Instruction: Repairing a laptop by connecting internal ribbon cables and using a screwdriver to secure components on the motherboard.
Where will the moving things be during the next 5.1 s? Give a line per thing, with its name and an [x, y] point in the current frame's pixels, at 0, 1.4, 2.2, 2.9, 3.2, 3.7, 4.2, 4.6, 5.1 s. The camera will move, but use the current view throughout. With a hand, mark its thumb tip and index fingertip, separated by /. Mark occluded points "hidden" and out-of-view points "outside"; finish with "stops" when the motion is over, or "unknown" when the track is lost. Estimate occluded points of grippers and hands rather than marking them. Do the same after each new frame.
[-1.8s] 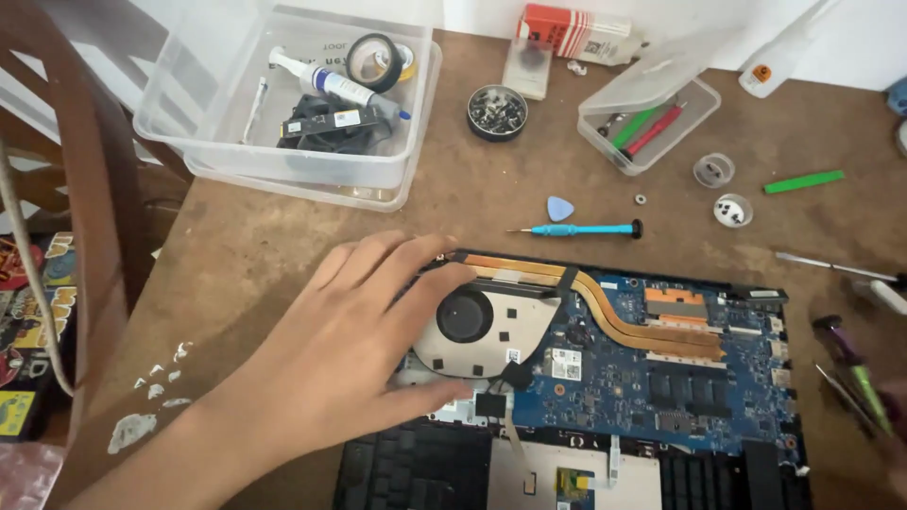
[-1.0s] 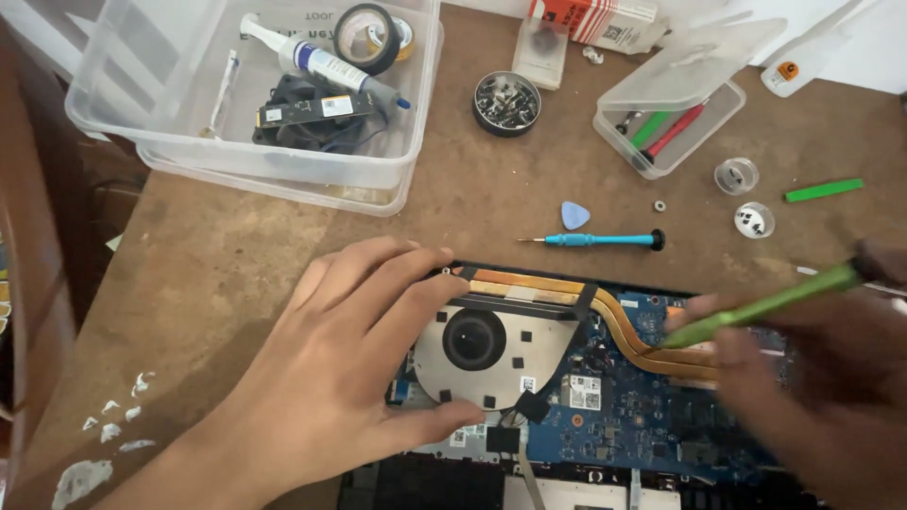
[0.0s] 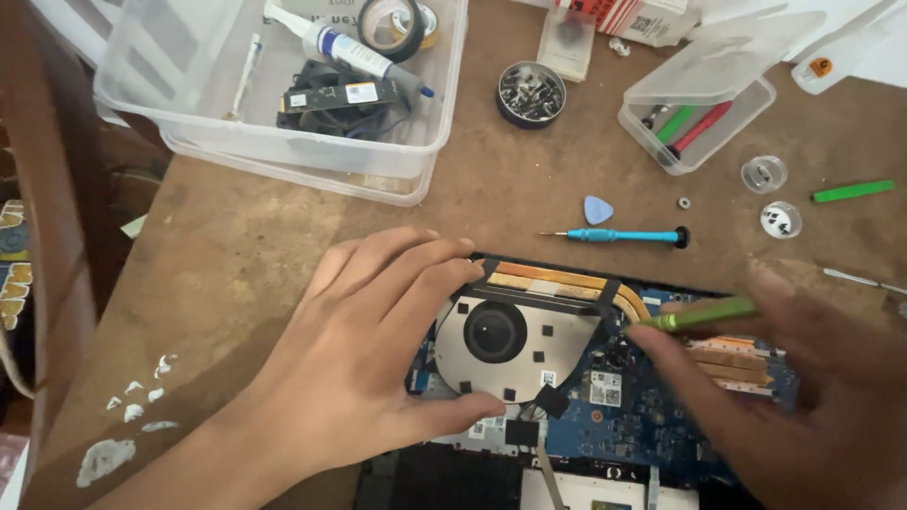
green precision screwdriver: [694, 316] [689, 327] [683, 318] [691, 332] [701, 359] [703, 363] [686, 340] [690, 336] [674, 335]
black laptop cable: [539, 300] [539, 300] [539, 300] [539, 300] [539, 300] [591, 315] [584, 315] [578, 309] [566, 305]
left hand: [498, 404]/[470, 277] [414, 435]/[385, 342] [417, 432]/[414, 367] [458, 414]/[440, 310] [510, 350]/[516, 282] [586, 305]/[559, 307] [580, 313]/[552, 326] [576, 317]/[554, 333] [554, 312]/[537, 332]
right hand: [667, 341]/[713, 301] [666, 348]/[650, 307] [650, 341]/[634, 301] [651, 350]/[651, 308] [694, 367]/[693, 324] [752, 355]/[674, 344] [678, 348]/[660, 310] [662, 288]/[625, 252] [680, 357]/[648, 320]

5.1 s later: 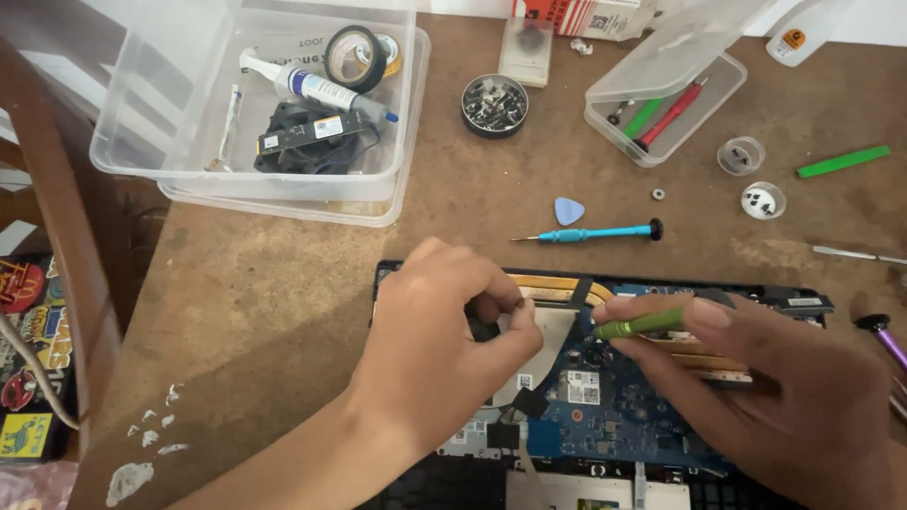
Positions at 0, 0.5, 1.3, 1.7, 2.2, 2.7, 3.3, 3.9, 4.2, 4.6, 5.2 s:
green precision screwdriver: [645, 324] [641, 324] [644, 325] [646, 323] [653, 324] [653, 323] [662, 315] [662, 305] [672, 300] [670, 299] [678, 286]
black laptop cable: [541, 303] [542, 302] [505, 300] [482, 289] [418, 296] [384, 304] [362, 316] [407, 300] [411, 311] stops
left hand: [524, 311]/[508, 332] [518, 310]/[506, 325] [497, 308]/[491, 319] [480, 298]/[468, 318] [432, 297]/[412, 313] [347, 280]/[334, 302] [311, 297]/[302, 318] [435, 355]/[395, 322] [416, 357]/[411, 323] [411, 383]/[388, 368] [455, 445]/[387, 441]
right hand: [652, 346]/[619, 311] [658, 332]/[612, 299] [648, 351]/[607, 312] [660, 307]/[593, 315] [641, 361]/[649, 289] [645, 358]/[614, 312] [639, 334]/[614, 301] [631, 338]/[635, 290] [629, 328]/[623, 295] [636, 334]/[645, 283] [650, 318]/[633, 276]

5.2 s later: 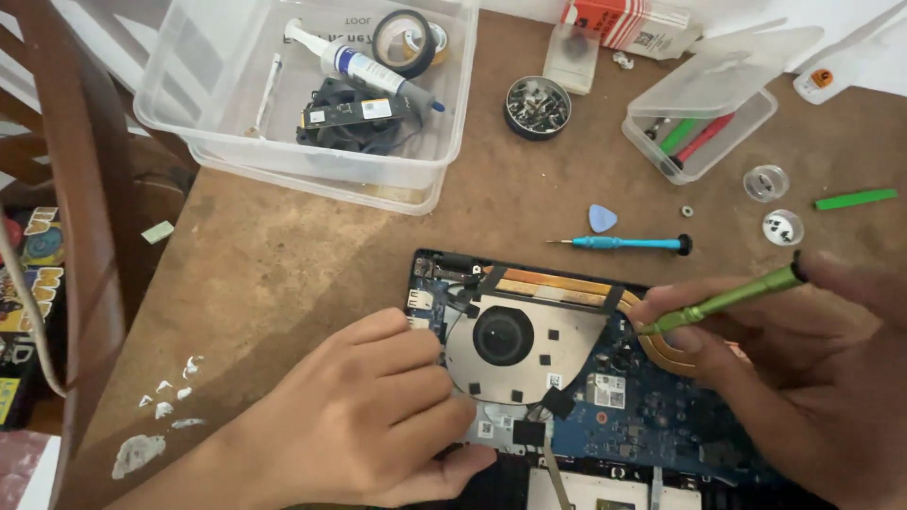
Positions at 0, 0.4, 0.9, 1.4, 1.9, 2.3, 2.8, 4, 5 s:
green precision screwdriver: [716, 303] outside outside outside outside [597, 225] [532, 228] [512, 269] [492, 255]
left hand: [500, 441]/[427, 432] [499, 451]/[436, 424] [454, 389]/[453, 389] [475, 416]/[453, 393] [486, 424]/[462, 398] [488, 452]/[458, 381] [472, 358]/[465, 307] [465, 462]/[390, 441] [477, 463]/[411, 428]
right hand: [684, 332]/[672, 290] [891, 223]/outside [863, 212]/outside [812, 221]/[902, 151] [845, 202]/outside [581, 261]/[568, 223] [523, 267]/[563, 174] [497, 299]/[511, 285] [506, 288]/[521, 198]

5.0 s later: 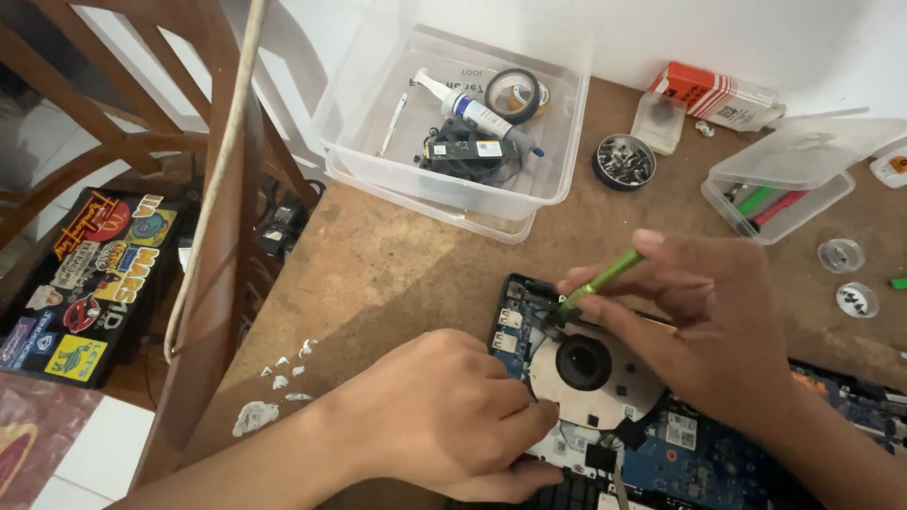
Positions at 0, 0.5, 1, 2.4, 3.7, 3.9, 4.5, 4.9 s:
green precision screwdriver: [595, 283] [599, 280] [602, 289] [603, 286] [609, 285] [612, 286] [661, 262] outside
left hand: [564, 467]/[501, 428] [573, 446]/[543, 414] [564, 450]/[555, 409] [555, 445]/[555, 406] [547, 419]/[550, 392] [543, 414]/[548, 392] [536, 408]/[538, 388] [547, 416]/[544, 394]
right hand: [597, 314]/[636, 237] [587, 311]/[607, 249] [594, 312]/[626, 241] [576, 317]/[613, 257] [607, 311]/[643, 246] [617, 311]/[647, 245] [654, 295]/[690, 226] outside

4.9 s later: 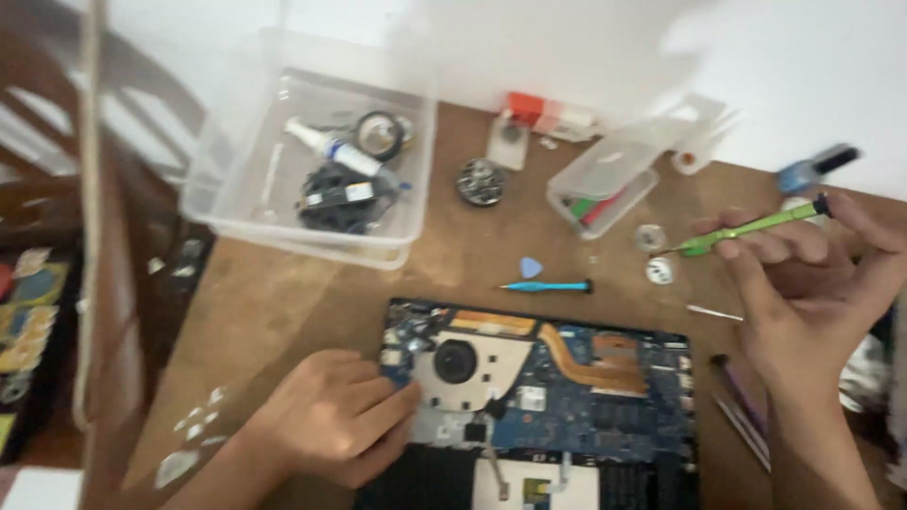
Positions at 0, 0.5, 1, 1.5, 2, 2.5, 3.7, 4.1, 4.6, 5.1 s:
green precision screwdriver: [744, 228] [751, 246] [759, 252] [749, 251] [786, 254] [593, 386] [445, 377] [447, 379] [414, 396] [401, 413]
left hand: [415, 416]/[415, 398] [423, 409]/[423, 390] [421, 406]/[424, 388] [427, 404]/[432, 388] [414, 403]/[415, 388] [384, 425]/[373, 389] [364, 391]/[335, 365] [359, 386]/[335, 360] [368, 392]/[344, 359] [368, 392]/[347, 357]
right hand: [718, 247]/[799, 220] [747, 252]/[777, 226] [704, 267]/[776, 225] [686, 265]/[766, 220] [737, 262]/[804, 223] [601, 374]/[574, 356] [439, 380]/[428, 368] [442, 387]/[431, 375] [416, 410]/[419, 387] [399, 436]/[399, 415]

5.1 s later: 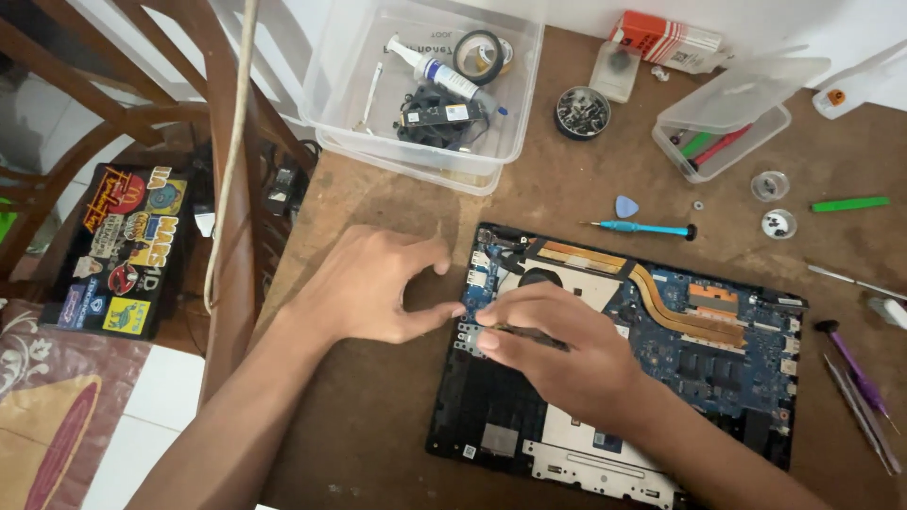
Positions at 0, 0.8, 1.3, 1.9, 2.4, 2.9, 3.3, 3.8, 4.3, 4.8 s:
green precision screwdriver: [493, 324] hidden hidden [490, 328] [487, 334] [504, 301] stops
right hand: [490, 344]/[490, 326] [502, 328]/[502, 311] [500, 321]/[501, 292] [479, 352]/[476, 313] [480, 361]/[473, 315] [499, 322]/[504, 275] [493, 335]/[497, 298] [502, 328]/[500, 295] [509, 322]/[487, 286] [517, 323]/[524, 273]

